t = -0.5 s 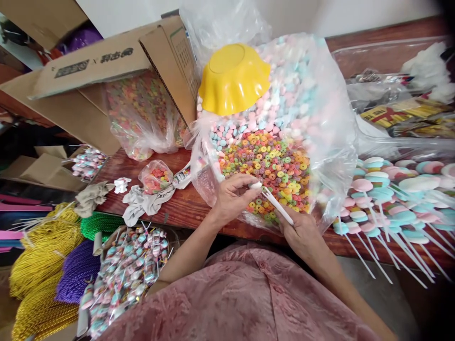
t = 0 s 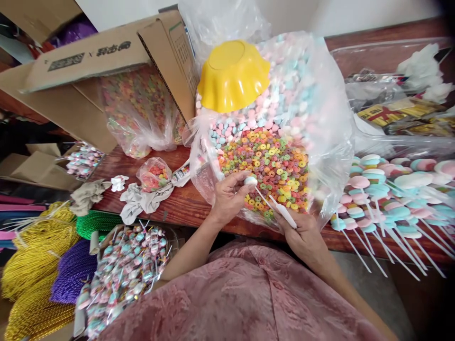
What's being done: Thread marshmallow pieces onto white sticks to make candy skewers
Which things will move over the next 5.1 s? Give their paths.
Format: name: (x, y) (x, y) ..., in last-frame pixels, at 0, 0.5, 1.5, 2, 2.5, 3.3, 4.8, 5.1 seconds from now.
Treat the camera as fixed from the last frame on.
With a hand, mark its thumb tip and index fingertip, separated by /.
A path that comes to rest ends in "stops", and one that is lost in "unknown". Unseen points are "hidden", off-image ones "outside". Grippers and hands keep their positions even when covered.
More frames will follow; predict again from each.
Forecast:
bundle of white sticks: (284, 213) (277, 214) (288, 205) (311, 206) (298, 225) (287, 222) (289, 198) (304, 198)
white skewer stick: (264, 199) (259, 200) (271, 198) (285, 189) (274, 205) (267, 205) (265, 178) (279, 180)
blue and white marshmallow: (251, 181) (252, 187) (265, 181) (294, 200) (284, 213) (276, 211) (275, 187) (287, 190)
yellow candy ring: hidden hidden hidden hidden hidden (257, 198) (266, 181) (283, 185)
left hand: (254, 187)/(250, 174) (255, 192)/(256, 186) (272, 191)/(275, 180) (260, 208)/(255, 205) (258, 206)/(252, 205) (259, 200)/(260, 198) (272, 179)/(272, 180) (227, 140)/(228, 141)
right hand: (277, 217)/(261, 205) (285, 224)/(265, 206) (274, 210)/(261, 206) (297, 211)/(290, 212) (293, 226)/(283, 228) (288, 224)/(276, 223) (277, 199)/(268, 197) (287, 200)/(282, 202)

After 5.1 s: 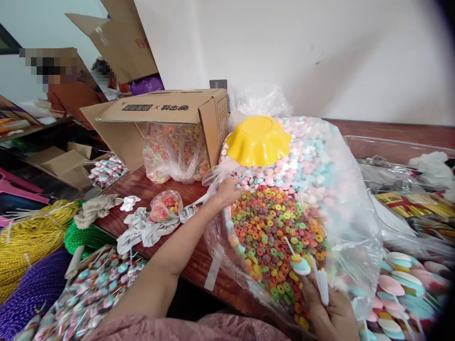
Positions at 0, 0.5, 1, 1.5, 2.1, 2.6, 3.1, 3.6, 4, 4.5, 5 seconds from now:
bundle of white sticks: (322, 285) (299, 290) (294, 286) (296, 299) (284, 299) (295, 297) (288, 297) (281, 304) (278, 308) (274, 306) (276, 310)
white skewer stick: (292, 250) (272, 255) (267, 249) (272, 265) (267, 272) (278, 267) (272, 264) (263, 267) (261, 272) (262, 273) (270, 283)
blue and white marshmallow: (301, 266) (283, 270) (281, 265) (285, 280) (278, 282) (290, 280) (286, 280) (281, 286) (279, 290) stops
yellow candy ring: (296, 258) (278, 261) (274, 258) (276, 271) (272, 274) (283, 272) (278, 271) (272, 275) (269, 281) stops
pink and white marshmallow: hidden hidden (257, 228) (262, 257) (261, 259) (268, 257) (262, 257) (252, 262) (255, 265) (256, 267) (260, 268)
left hand: (244, 189)/(244, 190) (248, 188)/(246, 189) (265, 225)/(257, 220) (271, 270)/(263, 256) (269, 266)/(268, 254) (267, 254)/(269, 248) (260, 246)/(267, 250) (262, 249)/(262, 248) (262, 250)/(263, 248) (262, 253)/(264, 251) (269, 273)/(276, 263)
right hand: (300, 281)/(294, 280) (288, 289)/(278, 285) (291, 288)/(277, 282) (294, 303)/(287, 311) (291, 310)/(274, 300) (303, 305)/(288, 297) (302, 312)/(286, 300) (301, 316)/(281, 298) (298, 320)/(280, 299) stops

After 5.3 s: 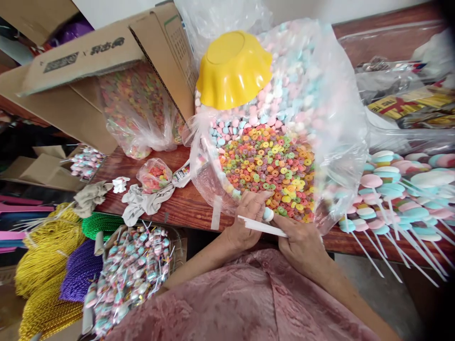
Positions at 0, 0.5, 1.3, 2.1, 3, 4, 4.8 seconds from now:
bundle of white sticks: (264, 227) (284, 228) (283, 226) (318, 199) (291, 198) (289, 203) (298, 198)
white skewer stick: (263, 211) (270, 206) (268, 204) (294, 188) (270, 181) (270, 188) (276, 186)
blue and white marshmallow: (268, 214) (278, 211) (272, 207) (296, 190) (278, 185) (275, 192) (279, 190)
yellow candy ring: (266, 208) (269, 205) (267, 203) hidden hidden (270, 189) (276, 186)
pink and white marshmallow: (255, 199) (259, 199) (259, 196) (289, 181) (267, 178) (265, 185) (272, 181)
red candy ring: hidden hidden hidden hidden (250, 167) (257, 176) (267, 175)
left hand: (266, 206)/(275, 195) (251, 200)/(254, 191) (257, 186)/(266, 193) (232, 158)/(234, 160) (250, 164)/(251, 158) (258, 170)/(259, 174) (221, 154)/(226, 156)
right hand: (286, 228)/(270, 224) (291, 226)/(274, 211) (284, 223)/(268, 212) (294, 199)/(293, 214) (288, 199)/(271, 190) (284, 204)/(276, 214) (278, 202)/(281, 213)

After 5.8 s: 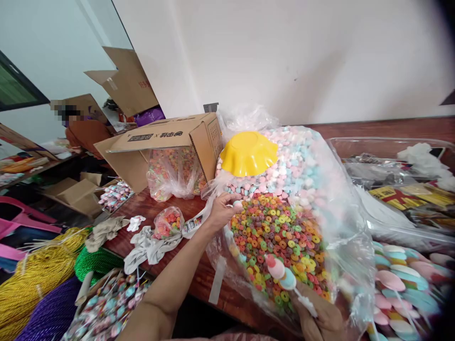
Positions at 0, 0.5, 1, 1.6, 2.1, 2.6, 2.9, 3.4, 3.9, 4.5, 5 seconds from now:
bundle of white sticks: (306, 303) (297, 309) (290, 304) (295, 313) (256, 292) (274, 302) (267, 294) outside hidden (377, 321) (308, 270)
white skewer stick: (282, 275) (274, 271) (275, 275) (270, 278) (257, 267) (262, 272) (267, 268) hidden hidden hidden hidden
blue and white marshmallow: (287, 279) (282, 280) (283, 283) (277, 285) (264, 274) (265, 282) (267, 281) hidden hidden hidden hidden
yellow candy ring: (279, 267) (276, 272) (277, 277) (271, 279) (258, 267) hidden hidden hidden hidden hidden hidden
pink and white marshmallow: (277, 269) (269, 265) (270, 270) (265, 271) (253, 260) (258, 264) (261, 261) hidden hidden hidden hidden
red candy ring: (271, 261) (263, 257) (264, 263) (259, 263) (249, 254) (255, 257) (259, 254) hidden hidden hidden hidden
pink and blue marshmallow: (237, 205) (253, 246) (258, 257) (257, 256) (248, 250) (259, 256) (268, 251) hidden hidden hidden hidden
left hand: (243, 206)/(243, 199) (260, 258)/(253, 242) (263, 268)/(266, 258) (259, 263)/(262, 263) (246, 241)/(253, 239) (257, 241)/(257, 246) (266, 236)/(270, 253) (295, 262)/(294, 255) (243, 235)/(241, 233) (232, 214)/(236, 215) (231, 222)/(237, 223)
right hand: (293, 291)/(282, 282) (296, 308)/(273, 278) (301, 313)/(277, 280) (290, 312)/(268, 293) (278, 301)/(260, 274) (269, 302)/(262, 310) (281, 315)/(274, 312) unknown

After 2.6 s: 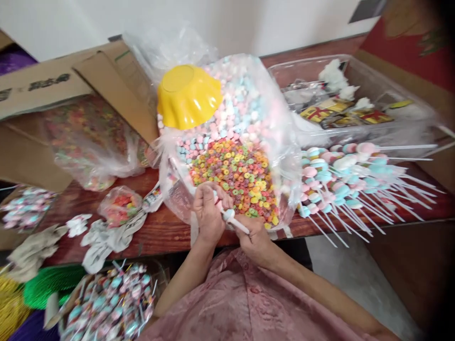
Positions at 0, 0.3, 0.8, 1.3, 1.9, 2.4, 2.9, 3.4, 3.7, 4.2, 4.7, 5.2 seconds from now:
bundle of white sticks: (238, 224) (232, 222) (294, 224) (420, 228) (300, 201) (259, 192) (249, 182) (259, 180) (257, 183) (256, 183) (254, 183) (259, 185)
pink and blue marshmallow: (215, 196) (223, 190) hidden hidden hidden hidden hidden hidden hidden hidden hidden hidden
left hand: (208, 184)/(212, 189) (218, 177)/(225, 190) (244, 187)/(244, 183) (200, 186)/(199, 186) (187, 174)/(192, 173) (191, 183)/(197, 181) (197, 147)/(198, 150) (196, 154)/(196, 146) (185, 159)/(183, 157) (193, 181)/(200, 175) (189, 166)/(195, 165) (195, 166)/(196, 160)
right hand: (234, 226)/(230, 235) (245, 230)/(239, 231) unknown

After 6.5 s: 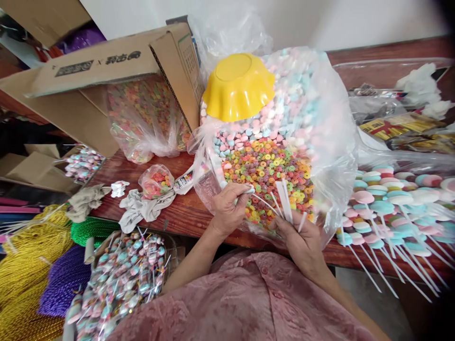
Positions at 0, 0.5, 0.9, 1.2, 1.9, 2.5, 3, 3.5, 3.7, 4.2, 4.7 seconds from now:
bundle of white sticks: (284, 201) (268, 208) (291, 204) (308, 197) (286, 211) (274, 207) (274, 207) (272, 204) (273, 207) (273, 210) (277, 206)
white skewer stick: (265, 203) (259, 209) (274, 211) (284, 189) (267, 199) (254, 202) (255, 204) (257, 200) (260, 202) (258, 206) (270, 215)
pink and blue marshmallow: (250, 189) (251, 192) (264, 194) (290, 200) (276, 209) (264, 209) (263, 210) (262, 207) (265, 207) stops
green candy ring: hidden hidden hidden hidden hidden (243, 188) (244, 192) (249, 190) (254, 194) (254, 200) (265, 194)
left hand: (248, 195)/(252, 190) (251, 195)/(257, 193) (263, 205)/(276, 205) (261, 201)/(266, 190) (244, 193)/(251, 192) (251, 190)/(246, 185) (250, 190)/(243, 184) (251, 192)/(251, 184) (251, 194)/(253, 186) (252, 195)/(253, 191) (250, 198)/(242, 187)
right hand: (276, 217)/(271, 224) (266, 223)/(264, 231) (273, 220)/(275, 234) (291, 211)/(292, 224) (287, 223)/(290, 234) (278, 225)/(279, 234) (271, 223)/(274, 236) (269, 221)/(267, 230) (272, 221)/(265, 224) (273, 224)/(269, 231) (272, 221)/(274, 234)

